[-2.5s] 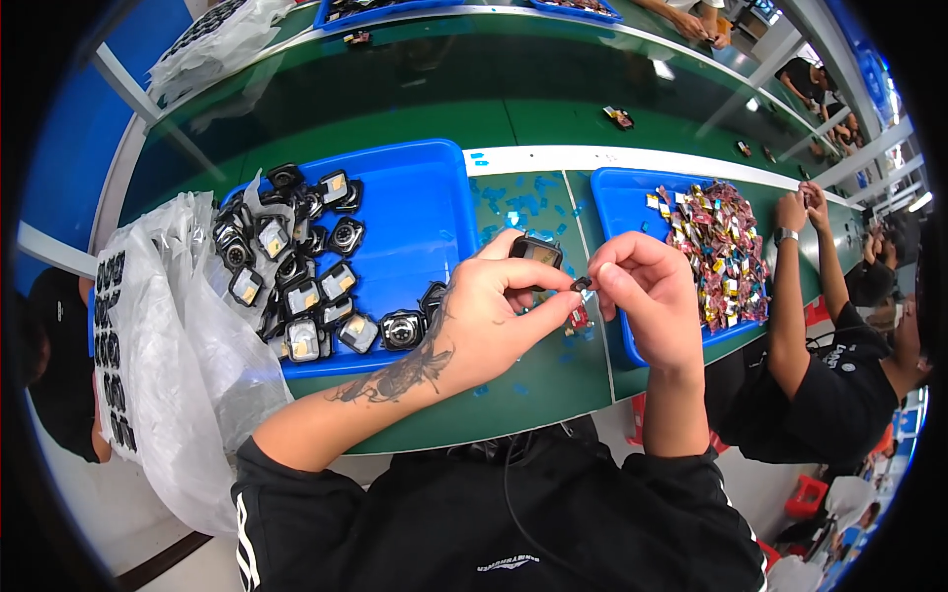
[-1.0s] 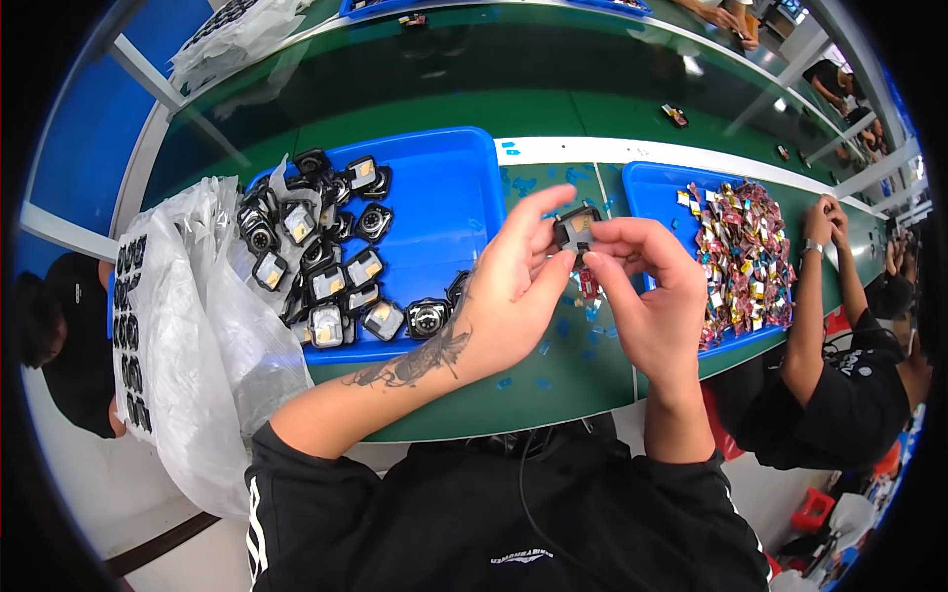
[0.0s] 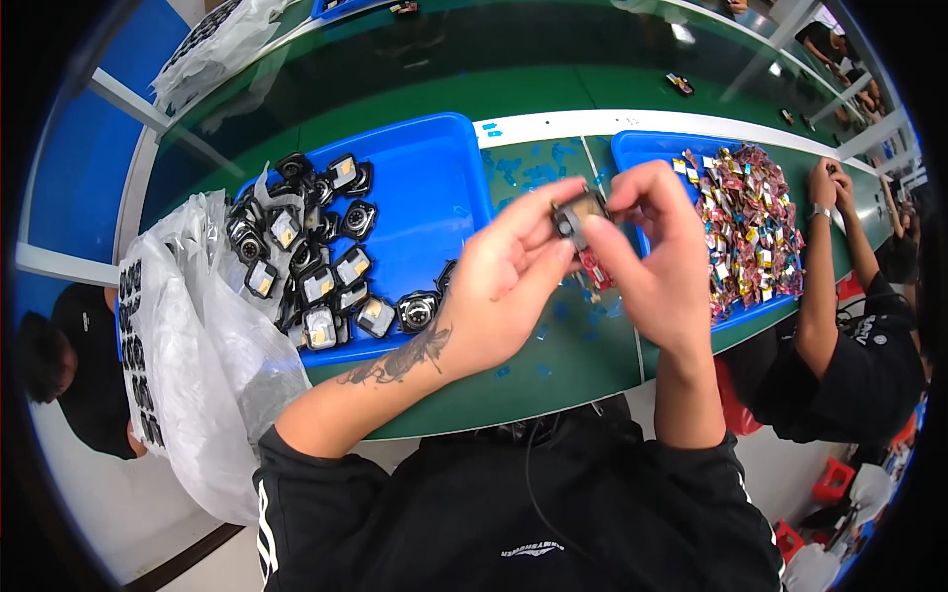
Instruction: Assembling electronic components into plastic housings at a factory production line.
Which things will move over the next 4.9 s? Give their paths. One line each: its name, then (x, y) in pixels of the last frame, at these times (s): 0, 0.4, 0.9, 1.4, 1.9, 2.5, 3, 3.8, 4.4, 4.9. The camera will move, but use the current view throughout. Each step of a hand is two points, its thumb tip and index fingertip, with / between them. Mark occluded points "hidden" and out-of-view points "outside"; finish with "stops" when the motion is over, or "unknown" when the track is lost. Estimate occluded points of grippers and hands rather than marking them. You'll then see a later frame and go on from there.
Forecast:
black plastic housing: (579, 215) (582, 222) (574, 255) (588, 239) (589, 251) (531, 239) (564, 83) (653, 84) stops
red circuit board with battery: (594, 269) (597, 271) (602, 283) (604, 274) (595, 268) (530, 273) (553, 78) (645, 77) stops
black plastic housing: (351, 266) (351, 266) (351, 266) (351, 266) (351, 266) (351, 266) (353, 267) (509, 232) (548, 314) (586, 328)
left hand: (566, 245)/(575, 181) (558, 263)/(606, 238) (568, 290)/(579, 278) (577, 287)/(595, 248) (579, 283)/(598, 241) (582, 253)/(559, 217) (362, 278)/(340, 252) (512, 227)/(512, 216) (547, 303)/(553, 288) (581, 322)/(588, 309)
right hand: (587, 226)/(612, 200) (616, 262)/(616, 248) (622, 272)/(620, 262) (599, 276)/(627, 248) (595, 274)/(626, 251) (596, 242)/(612, 189) (564, 95)/(579, 77) (716, 174)/(730, 153) (689, 200)/(700, 170) (663, 220)/(662, 209)

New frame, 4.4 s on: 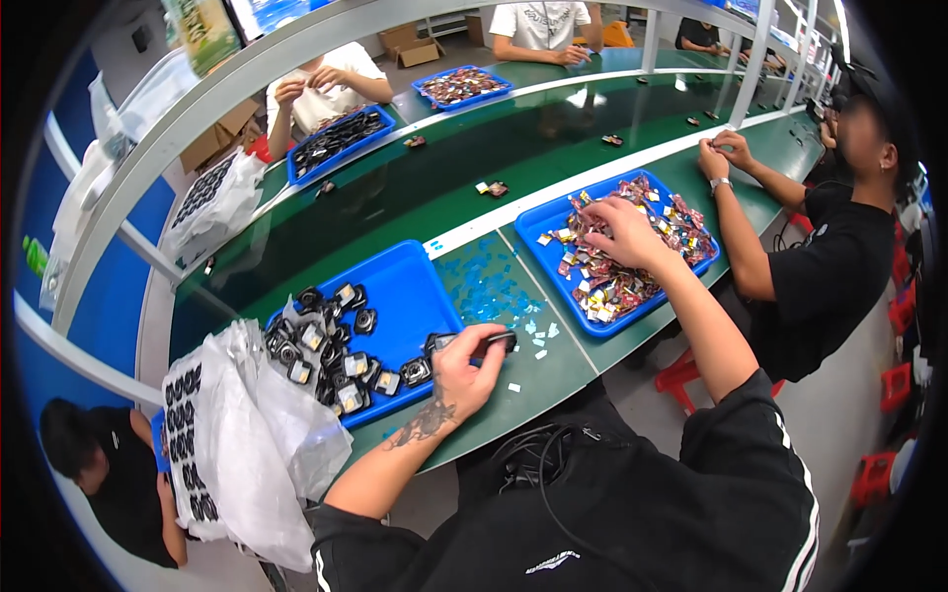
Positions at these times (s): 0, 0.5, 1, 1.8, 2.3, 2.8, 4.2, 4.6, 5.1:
black plastic housing: (496, 343) (534, 351) (523, 358) (484, 281) (473, 283) (471, 284) (470, 266) (474, 266) (480, 274)
red circuit board with battery: hidden (571, 257) (583, 300) (575, 271) (500, 291) (495, 284) (484, 291) (488, 298) (491, 299)
left hand: (497, 341)/(497, 329) (533, 351)/(535, 340) (526, 352)/(527, 339) (514, 305)/(515, 285) (500, 304)/(500, 300) (490, 300)/(491, 295) (475, 294)/(470, 261) (479, 297)/(473, 264) (477, 299)/(476, 266)
right hand: (588, 237)/(587, 212) (574, 261)/(569, 253) (589, 309)/(580, 290) (584, 260)/(575, 253) (501, 284)/(498, 274) (498, 287)/(500, 272) (489, 283)/(483, 272) (488, 284)/(487, 273) (490, 289)/(501, 278)

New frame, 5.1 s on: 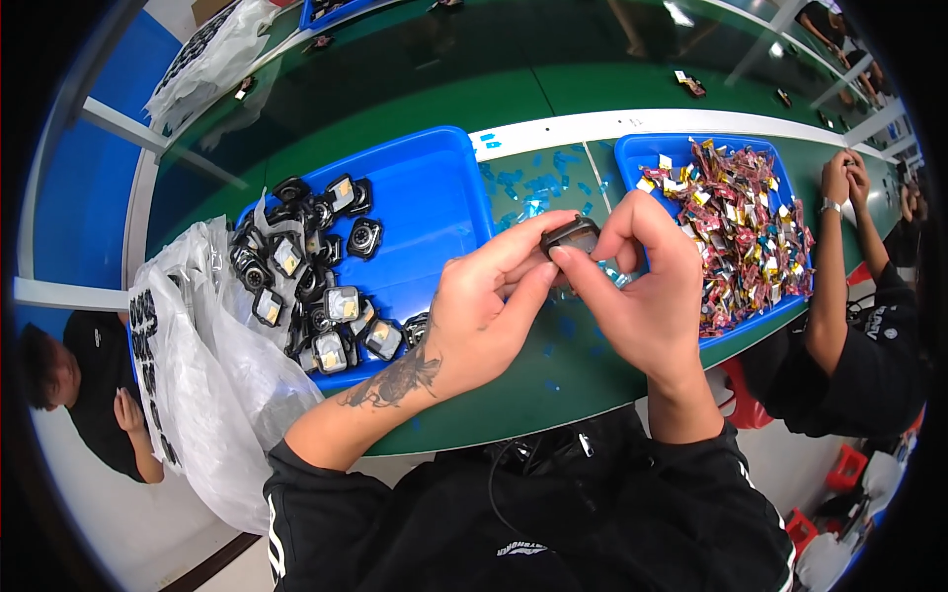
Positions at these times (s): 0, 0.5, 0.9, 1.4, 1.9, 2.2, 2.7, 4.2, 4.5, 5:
black plastic housing: (570, 238) (539, 209) (569, 236) (554, 264) (572, 252) (573, 245) (569, 252) (562, 71) stops
red circuit board with battery: (570, 275) (564, 255) (578, 291) (586, 296) (581, 284) (578, 277) (572, 274) (570, 77) stops
black plastic housing: hidden hidden hidden hidden hidden hidden hidden (490, 229) (514, 242) (557, 258)
red circuit board with battery: hidden hidden hidden hidden hidden hidden hidden hidden (676, 179) (599, 251)
left hand: (550, 269)/(560, 210) (530, 241)/(530, 164) (544, 290)/(584, 253) (548, 301)/(557, 286) (570, 302)/(589, 250) (569, 290)/(586, 239) (565, 280)/(570, 208) (479, 223)/(501, 200) (519, 239)/(534, 208) (577, 296)/(603, 254)
right hand: (574, 256)/(599, 251) (583, 273)/(593, 233) (605, 274)/(598, 253) (604, 277)/(600, 274) (595, 281)/(617, 236) (590, 276)/(621, 254) (587, 273)/(621, 221) (683, 186)/(683, 174) (672, 177)/(671, 164) (610, 248)/(597, 250)

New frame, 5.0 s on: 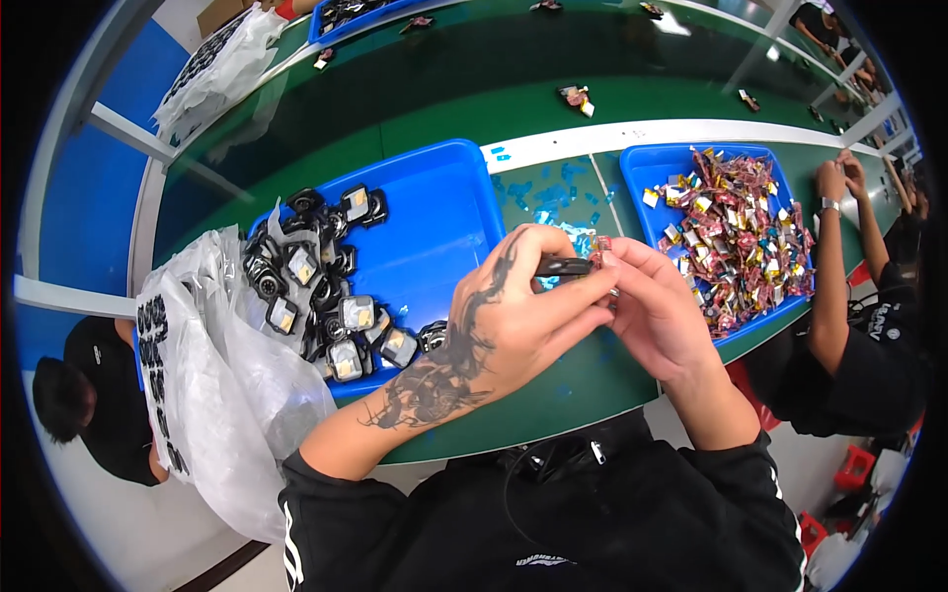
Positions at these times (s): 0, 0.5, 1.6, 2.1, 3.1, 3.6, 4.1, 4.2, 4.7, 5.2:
black plastic housing: (564, 266) (536, 248) (537, 246) (535, 258) (583, 248) (584, 258) (591, 277) (583, 256) (576, 250) (574, 288)
red circuit board with battery: (604, 259) (595, 279) (586, 279) (582, 305) (580, 283) (579, 289) (592, 299) (596, 290) (595, 289) (595, 299)
left hand: (584, 303)/(608, 261) (576, 292)/(575, 276) (574, 287)/(573, 277) (523, 273)/(544, 219) (562, 277)/(568, 223) (569, 291)/(578, 237) (573, 294)/(590, 247) (565, 270)/(574, 226) (559, 295)/(595, 267) (575, 313)/(579, 300)
right hand: (614, 256)/(602, 258) (623, 254)/(617, 252) (589, 288)/(585, 261) (591, 302)/(588, 288) (590, 279)/(599, 263) (597, 282)/(598, 279) (595, 286)/(637, 260) (604, 287)/(638, 238) (617, 283)/(613, 268) (614, 295)/(617, 284)

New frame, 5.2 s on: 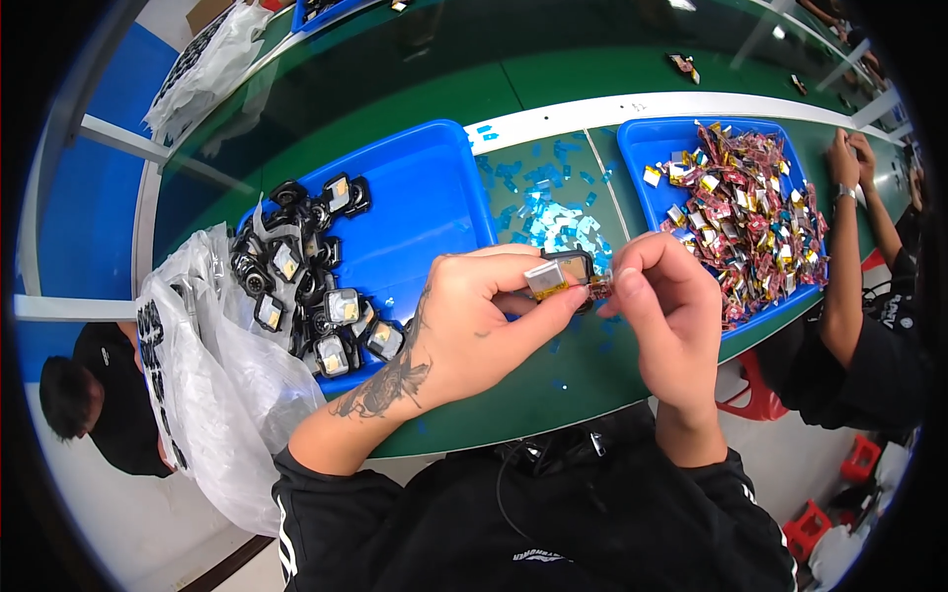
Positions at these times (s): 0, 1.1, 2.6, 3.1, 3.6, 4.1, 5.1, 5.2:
black plastic housing: (567, 274) (581, 249) (571, 62) stops
red circuit board with battery: (591, 287) (575, 266) (567, 53) stops
black plastic housing: (336, 192) (336, 192) (350, 200) (550, 294) (535, 261) (532, 245) (521, 216) (530, 220)
left hand: (567, 304)/(571, 288) (562, 279)/(567, 206) (360, 203)/(340, 184) (574, 271)/(569, 237) (524, 239)/(549, 226) (537, 246)/(546, 203) (566, 265)/(573, 239) (582, 280)/(584, 246)
right hand: (610, 284)/(614, 271) (582, 272)/(609, 223) (692, 178)/(698, 174) (573, 323)/(568, 291) (688, 171)/(689, 164) (708, 166)/(712, 159) (722, 217)/(727, 205) (711, 210)/(720, 203)

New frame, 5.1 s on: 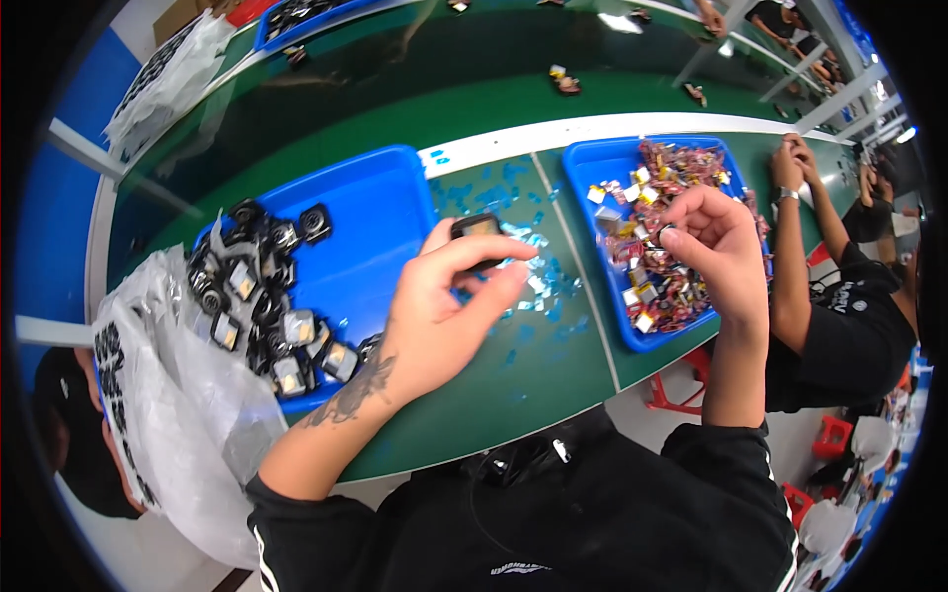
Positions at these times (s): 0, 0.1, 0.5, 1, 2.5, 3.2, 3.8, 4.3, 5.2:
black plastic housing: (477, 234) (485, 237) (481, 244) (493, 256) (523, 289) (516, 289) (499, 276) (499, 259) (525, 254)
red circuit board with battery: (640, 237) (633, 242) (707, 231) (669, 294) (567, 311) (557, 311) (546, 286) (575, 296) (524, 301)
left hand: (519, 279)/(524, 255) (535, 292)/(535, 261) (514, 289)/(527, 267) (518, 299)/(531, 283) (550, 333)/(551, 314) (539, 329)/(538, 314) (539, 310)/(538, 298) (513, 278)/(519, 234) (515, 298)/(525, 230)
right hand: (664, 227)/(668, 215) (653, 221)/(661, 214) (699, 218)/(703, 216) (671, 286)/(683, 285) (570, 312)/(579, 299) (566, 303)/(571, 296) (583, 299)/(580, 280) (594, 310)/(596, 290) (534, 279)/(537, 268)

